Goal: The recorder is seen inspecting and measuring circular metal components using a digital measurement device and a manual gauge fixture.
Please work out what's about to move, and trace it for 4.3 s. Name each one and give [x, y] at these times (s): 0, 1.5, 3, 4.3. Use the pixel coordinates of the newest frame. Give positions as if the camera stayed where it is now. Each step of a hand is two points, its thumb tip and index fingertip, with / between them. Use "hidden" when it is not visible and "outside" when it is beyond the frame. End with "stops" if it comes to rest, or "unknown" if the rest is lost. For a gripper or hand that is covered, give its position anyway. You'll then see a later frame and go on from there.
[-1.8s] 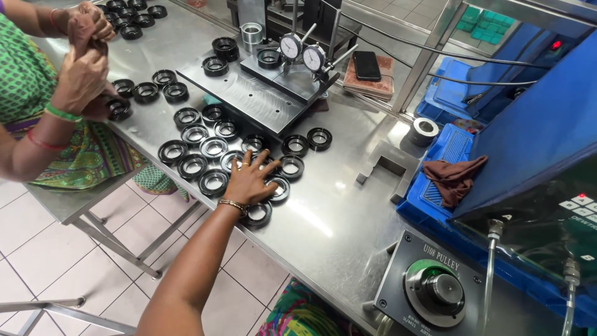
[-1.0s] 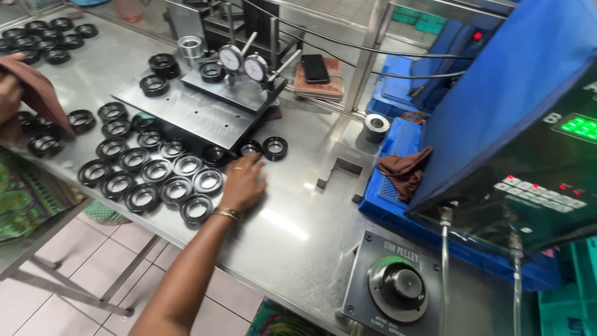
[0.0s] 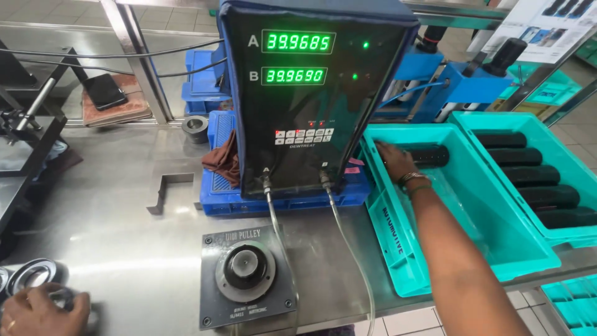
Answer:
black metal pulley ring: [62, 302] [38, 276] stops
black metal pulley ring: [245, 267] [250, 258] [176, 205] [76, 283]
black metal pulley ring: hidden hidden [253, 241] [243, 264]
black metal pulley ring: [396, 159] [411, 154] [300, 230] [316, 232]
left hand: [87, 299]/[51, 300] [270, 281]/[247, 232] [192, 215]/[181, 205] [271, 280]/[250, 240]
right hand: [382, 169]/[374, 146] [410, 146]/[415, 140] [266, 253]/[270, 235] [295, 240]/[298, 224]

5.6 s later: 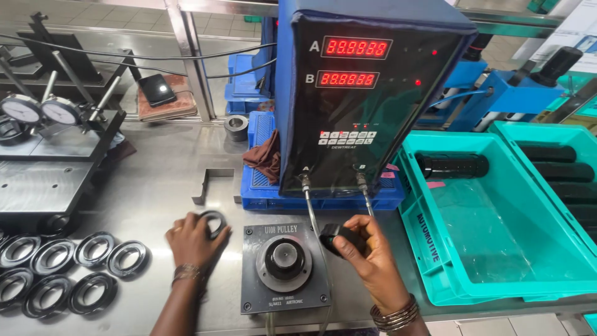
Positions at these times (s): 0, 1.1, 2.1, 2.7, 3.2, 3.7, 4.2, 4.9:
black metal pulley ring: [213, 224] [121, 219] stops
black metal pulley ring: [285, 259] [261, 219] [220, 188] [168, 234] [147, 233] stops
black metal pulley ring: [343, 240] [306, 251] [276, 262] [276, 262] [288, 260] [217, 213] [211, 190] [125, 271]
black metal pulley ring: hidden hidden [432, 172] [440, 189] [461, 183] [289, 240] [287, 250] [341, 233]
left hand: [230, 231]/[210, 227] [285, 240]/[256, 229] [225, 207]/[217, 199] [181, 247]/[161, 244] [306, 282]/[289, 240] [239, 216]/[216, 216] [230, 203]/[221, 194] [222, 261]/[196, 240]
right hand: [336, 241]/[344, 226] [294, 258]/[308, 243] [425, 189]/[423, 158] [428, 185]/[447, 174] [464, 190]/[475, 161] [272, 278]/[263, 256] [270, 274]/[271, 256] [329, 229]/[330, 219]

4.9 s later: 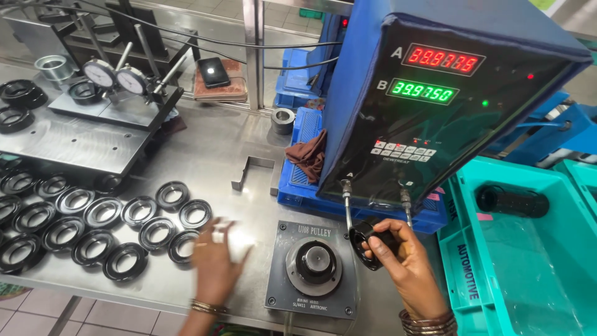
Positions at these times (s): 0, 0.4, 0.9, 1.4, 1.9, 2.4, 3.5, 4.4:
black metal pulley ring: [314, 261] [319, 259] [289, 198] [257, 183] [238, 223] [188, 225] stops
black metal pulley ring: hidden hidden hidden hidden [316, 260] [316, 260] [254, 185] [247, 178]
black metal pulley ring: [375, 245] [388, 249] [331, 248] [322, 256] [390, 248] [388, 244] [309, 255] [309, 255]
left hand: [254, 248]/[233, 222] [330, 291]/[325, 241] [309, 213]/[283, 188] [269, 197]/[260, 185] [256, 234]/[237, 224] [288, 253]/[266, 223] [267, 202]/[259, 191] [259, 195]/[249, 183]
right hand: [373, 240]/[375, 229] [387, 244]/[389, 234] [323, 263]/[330, 248] [319, 274]/[323, 255] [395, 244]/[403, 234] [388, 241]/[399, 235] [531, 169]/[532, 175] [506, 181]/[499, 201]

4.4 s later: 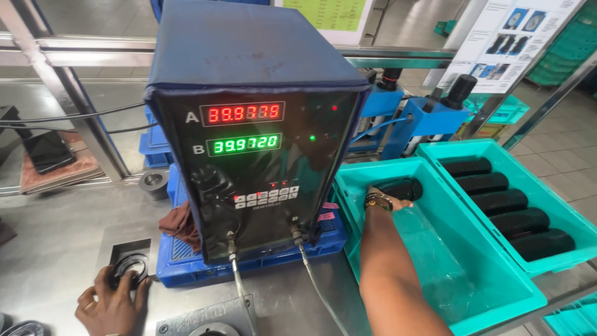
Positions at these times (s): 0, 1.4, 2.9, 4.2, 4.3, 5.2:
black metal pulley ring: [129, 271] outside stops
black metal pulley ring: [213, 331] outside [104, 326] outside stops
black metal pulley ring: hidden [267, 324] outside outside outside [135, 266]
black metal pulley ring: [384, 192] [288, 313] [266, 311] [266, 310] [256, 311] outside
left hand: [151, 283]/[135, 274] outside/[210, 324] outside/[104, 324] outside/[215, 323] outside/[209, 322] [152, 278]/[141, 272]
right hand: [386, 177]/[390, 194] [274, 327]/[291, 284] [250, 326]/[262, 301] [252, 320]/[261, 299] [241, 326]/[251, 305] outside

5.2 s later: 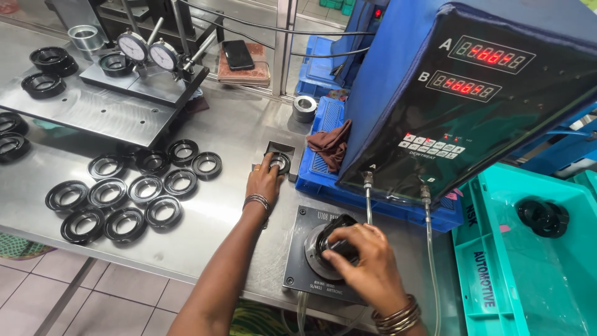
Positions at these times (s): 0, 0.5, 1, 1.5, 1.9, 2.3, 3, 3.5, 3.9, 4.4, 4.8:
black metal pulley ring: [277, 163] [224, 204] [204, 205] stops
black metal pulley ring: hidden [337, 249] [340, 253] [304, 182] [277, 184] [276, 168] [227, 210] stops
black metal pulley ring: hidden hidden hidden hidden hidden [336, 251] [339, 252] [293, 174] [277, 177] [279, 165] [278, 163]
black metal pulley ring: [340, 237] [394, 235] [403, 242] [343, 244] [329, 246] [371, 238] [403, 244] [333, 244] [325, 249] stops
left hand: [284, 179]/[277, 171] [275, 210]/[272, 192] [350, 286]/[354, 232] [323, 201]/[302, 183] [293, 200]/[279, 189] [283, 184]/[275, 176] [349, 282]/[343, 230] [310, 185]/[286, 180] [290, 190]/[279, 180] [283, 181]/[281, 170] [281, 181]/[278, 171]
right hand: [325, 254]/[334, 240] [390, 234]/[396, 225] [407, 238]/[411, 228] [340, 251]/[349, 237] [318, 268]/[321, 253] [365, 241]/[375, 226] [393, 241]/[409, 235] [328, 250]/[345, 244] [445, 221]/[454, 222] [526, 227]/[567, 218] [526, 225]/[560, 215]

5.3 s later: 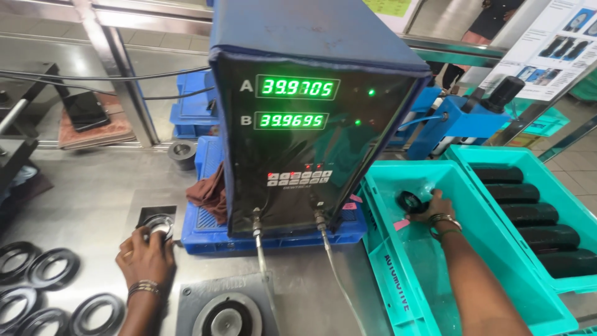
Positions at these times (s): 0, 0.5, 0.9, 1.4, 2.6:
black metal pulley ring: [159, 229] [132, 292] [74, 300] stops
black metal pulley ring: [229, 319] [229, 319] [229, 319] [238, 324] [159, 232]
stack of black pulley rings: [422, 207] [435, 224] [433, 242] [309, 300] outside
left hand: [172, 244]/[163, 237] [155, 301]/[128, 303] [86, 319]/[67, 305] outside/[230, 305] [172, 250]/[160, 244]
right hand: [407, 219]/[434, 192] [426, 216]/[438, 206] [453, 242]/[463, 223] [315, 302]/[325, 271] outside/[234, 319]

